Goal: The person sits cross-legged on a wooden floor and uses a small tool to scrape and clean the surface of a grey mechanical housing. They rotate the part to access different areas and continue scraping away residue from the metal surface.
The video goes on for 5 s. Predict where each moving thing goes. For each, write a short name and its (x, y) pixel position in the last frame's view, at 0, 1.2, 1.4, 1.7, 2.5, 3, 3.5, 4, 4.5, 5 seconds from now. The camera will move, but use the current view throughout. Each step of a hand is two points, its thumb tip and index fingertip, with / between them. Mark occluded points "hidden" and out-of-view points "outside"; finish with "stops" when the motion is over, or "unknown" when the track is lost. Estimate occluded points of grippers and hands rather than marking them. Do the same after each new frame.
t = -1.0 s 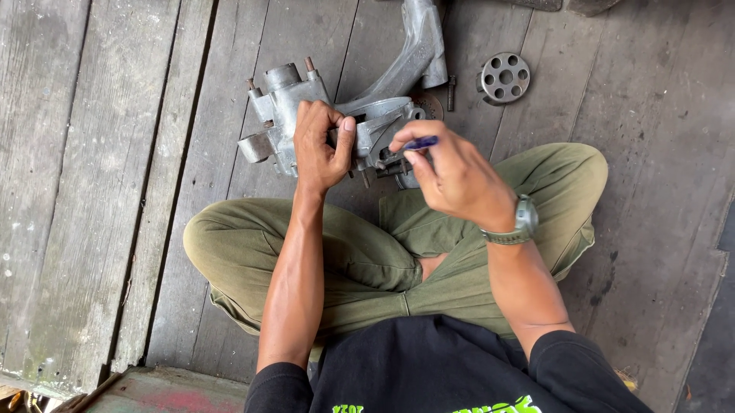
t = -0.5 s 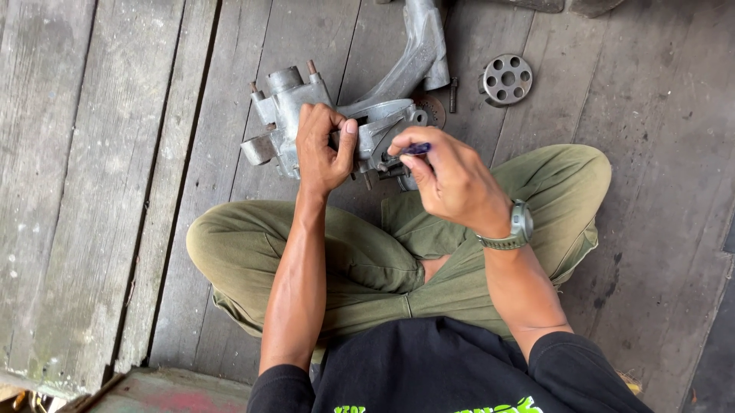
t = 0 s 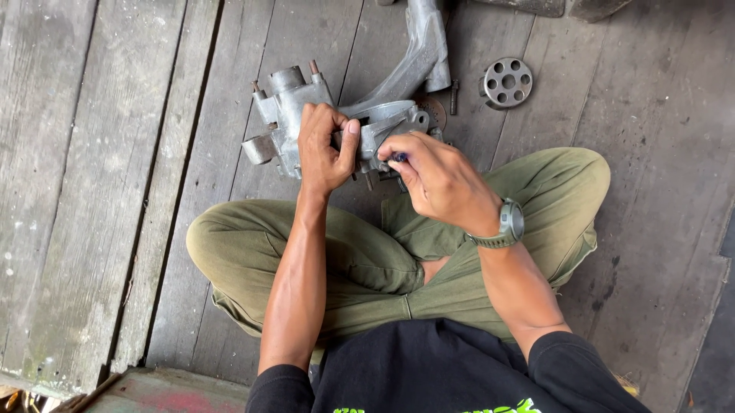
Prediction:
blue-handled toothbrush: (397, 158) (397, 161) (398, 159) (403, 171) (412, 163) (408, 163) (397, 162) (400, 159) (401, 160) (398, 150)
right hand: (394, 161)/(381, 150) (388, 164)/(381, 153) (389, 162)/(382, 154) (397, 170)/(386, 163) (407, 167)/(401, 157) (397, 165)/(392, 154) (389, 166)/(383, 156) (396, 163)/(385, 150) (395, 165)/(386, 153) (394, 156)/(385, 142)

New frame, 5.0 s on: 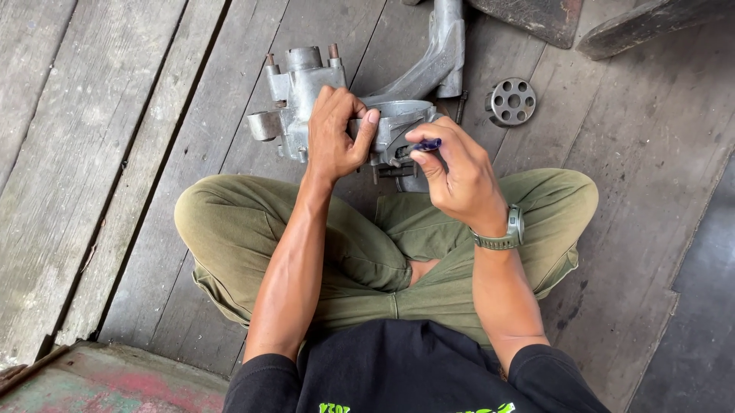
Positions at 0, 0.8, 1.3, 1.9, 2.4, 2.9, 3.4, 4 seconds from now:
blue-handled toothbrush: (420, 147) (420, 157) (420, 158) (411, 155) (424, 153) (426, 147) (527, 136) (469, 113)
right hand: (416, 152)/(409, 137) (416, 163)/(408, 148) (416, 164)/(408, 149) (406, 159)/(397, 146) (421, 159)/(412, 142) (423, 151)/(418, 136) (554, 136)/(547, 126) (491, 98)/(481, 101)

